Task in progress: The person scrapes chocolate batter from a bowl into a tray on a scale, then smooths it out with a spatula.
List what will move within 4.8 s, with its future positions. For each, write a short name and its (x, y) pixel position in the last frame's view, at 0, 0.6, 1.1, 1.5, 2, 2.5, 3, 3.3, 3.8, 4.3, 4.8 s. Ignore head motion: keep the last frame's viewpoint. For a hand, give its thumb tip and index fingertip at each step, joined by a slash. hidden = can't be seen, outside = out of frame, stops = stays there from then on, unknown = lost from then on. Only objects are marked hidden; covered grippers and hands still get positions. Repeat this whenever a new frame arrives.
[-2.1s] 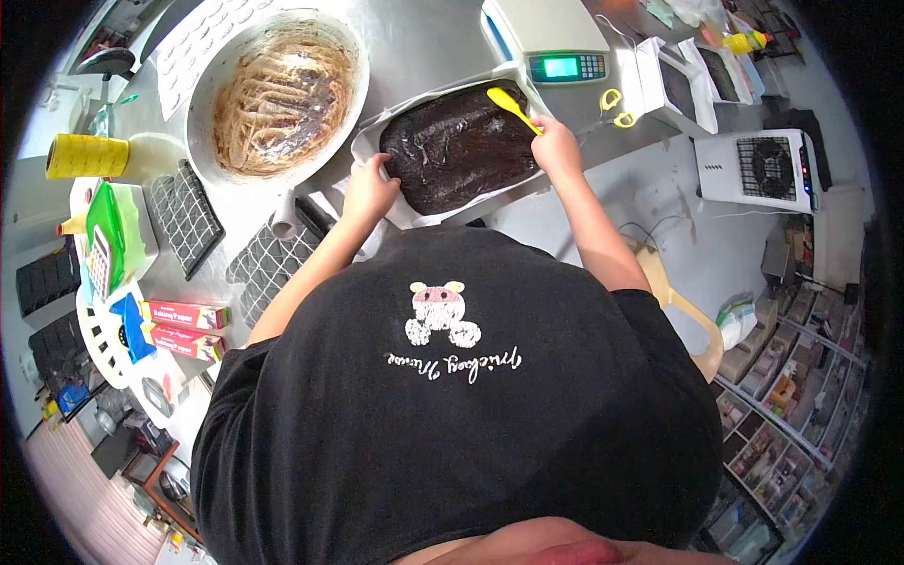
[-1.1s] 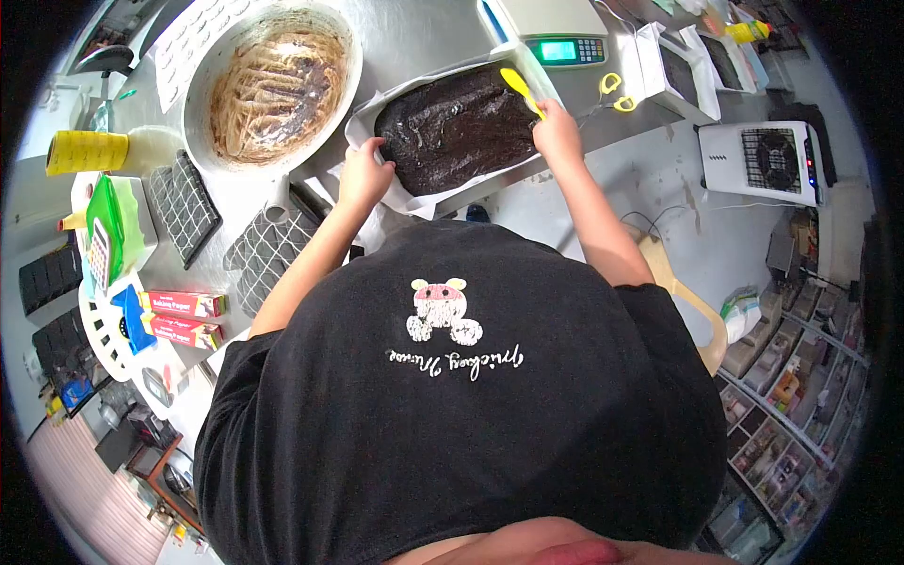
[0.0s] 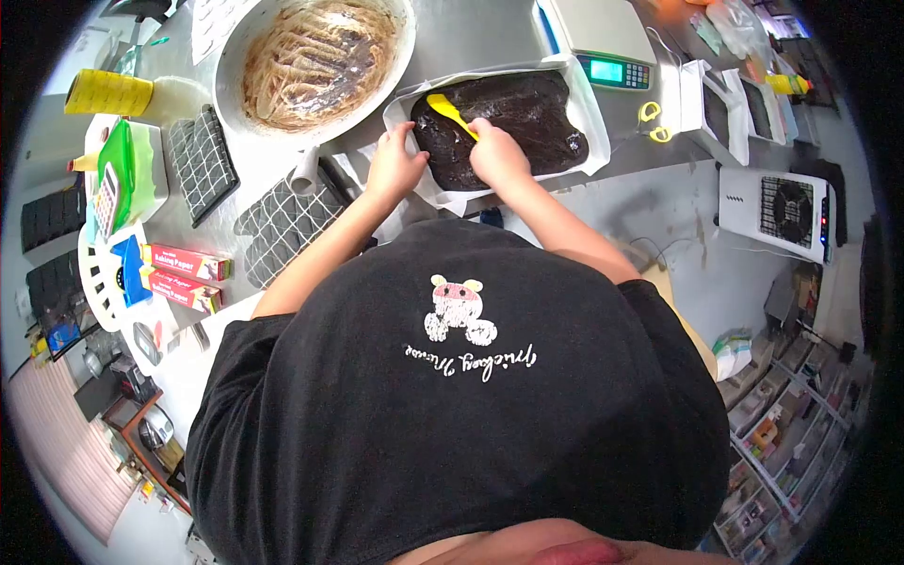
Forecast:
yellow spatula: (456, 117) (452, 123) (464, 155) (469, 166) (472, 174) (474, 151) (484, 162) (479, 160) (452, 125) (443, 102) (452, 120)
left hand: (424, 154)/(409, 123) (423, 155)/(407, 125) (416, 155)/(405, 126) (418, 153)/(406, 131) (444, 224)/(447, 204) (443, 217)/(449, 198) stops
right hand: (485, 145)/(475, 130) (491, 134)/(474, 125) (509, 153)/(487, 151) (512, 157)/(492, 158) (509, 157)/(492, 161) (516, 135)/(496, 138) (521, 142)/(501, 146) (512, 138)/(497, 144) (482, 103)/(468, 108) (480, 86)/(462, 88) (493, 109)/(474, 109)

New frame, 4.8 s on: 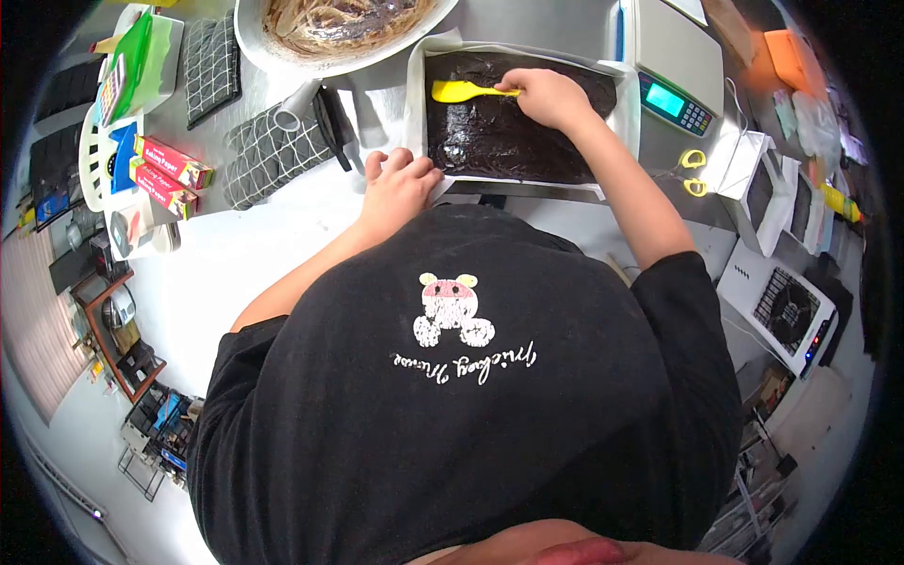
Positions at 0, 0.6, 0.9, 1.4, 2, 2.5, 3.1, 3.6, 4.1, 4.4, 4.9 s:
yellow spatula: (475, 90) (505, 139) (506, 132) (495, 84) (483, 120) (494, 154) (588, 135) (630, 154) (613, 140) (610, 150) (607, 185)
right hand: (523, 94)/(503, 87) (552, 149)/(535, 142) (550, 118)/(535, 116) (539, 96)/(525, 86) (533, 124)/(516, 116) (538, 151)/(524, 148) (625, 164)/(611, 148) (659, 188)/(649, 172) (629, 176)/(626, 158) (622, 187)/(620, 172) (621, 220)/(619, 210)

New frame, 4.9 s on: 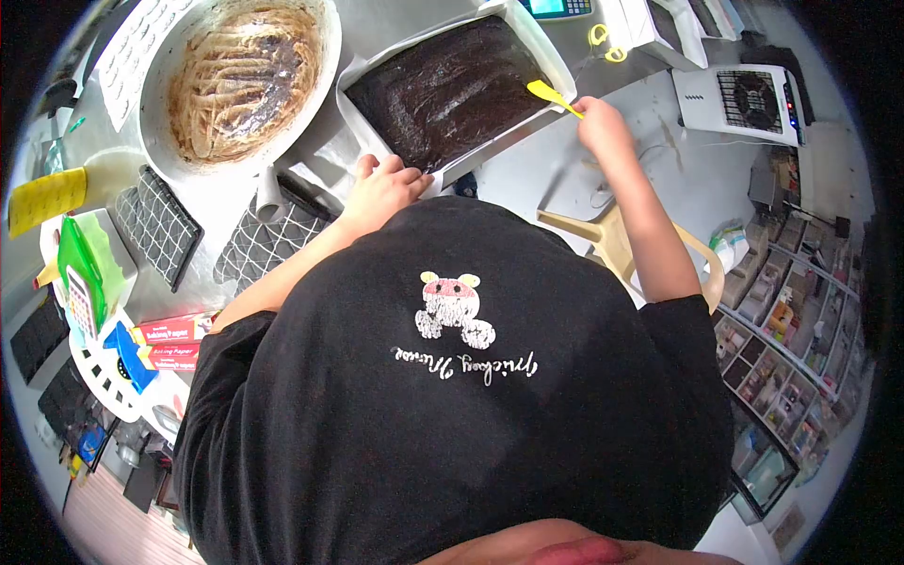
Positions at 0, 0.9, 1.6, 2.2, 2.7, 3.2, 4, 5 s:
yellow spatula: (555, 97) (500, 73) (510, 85) (525, 95) (516, 100) (483, 46) (447, 128) (540, 72)
left hand: (419, 200)/(428, 177) (419, 171)/(434, 146) (465, 106)/(481, 84) (486, 109)/(508, 90) (477, 117)/(498, 95) (475, 93)/(472, 82) (461, 176)/(455, 163) (453, 172)/(452, 163)
right hand: (585, 116)/(576, 110) (495, 137)/(504, 98) (529, 192)/(539, 141) (536, 199)/(539, 156) (539, 199)/(541, 156) (527, 132)/(534, 86) (476, 95)/(459, 104) (561, 41)/(552, 50)

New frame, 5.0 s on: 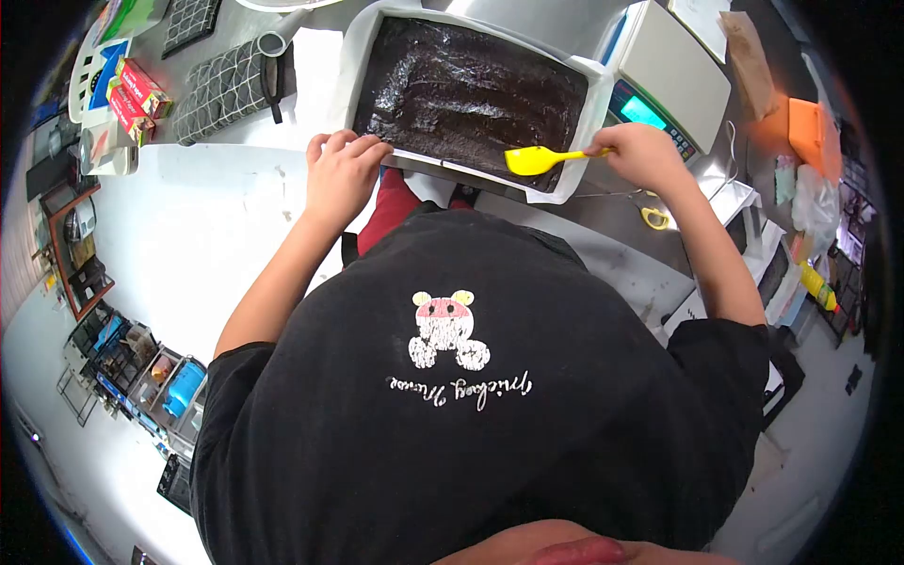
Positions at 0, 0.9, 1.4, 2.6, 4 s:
yellow spatula: (557, 157) (562, 78) (458, 98) (413, 63) (419, 68)
left hand: (378, 159)/(385, 151) (373, 164)/(383, 155) (355, 157)/(363, 146) (343, 157)/(368, 145) (343, 163)/(360, 149)
right hand: (608, 153)/(591, 152) (634, 111)/(601, 88) (502, 141)/(486, 119) (402, 123)/(416, 99) (476, 98)/(454, 79)

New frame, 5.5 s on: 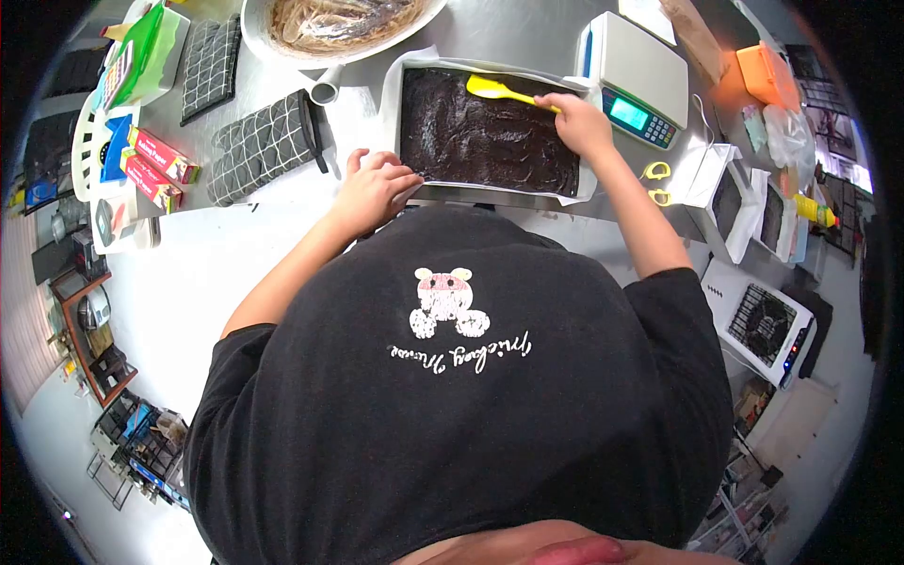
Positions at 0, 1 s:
yellow spatula: (510, 95) (531, 160)
right hand: (562, 113)/(542, 102) (585, 151)/(572, 154)

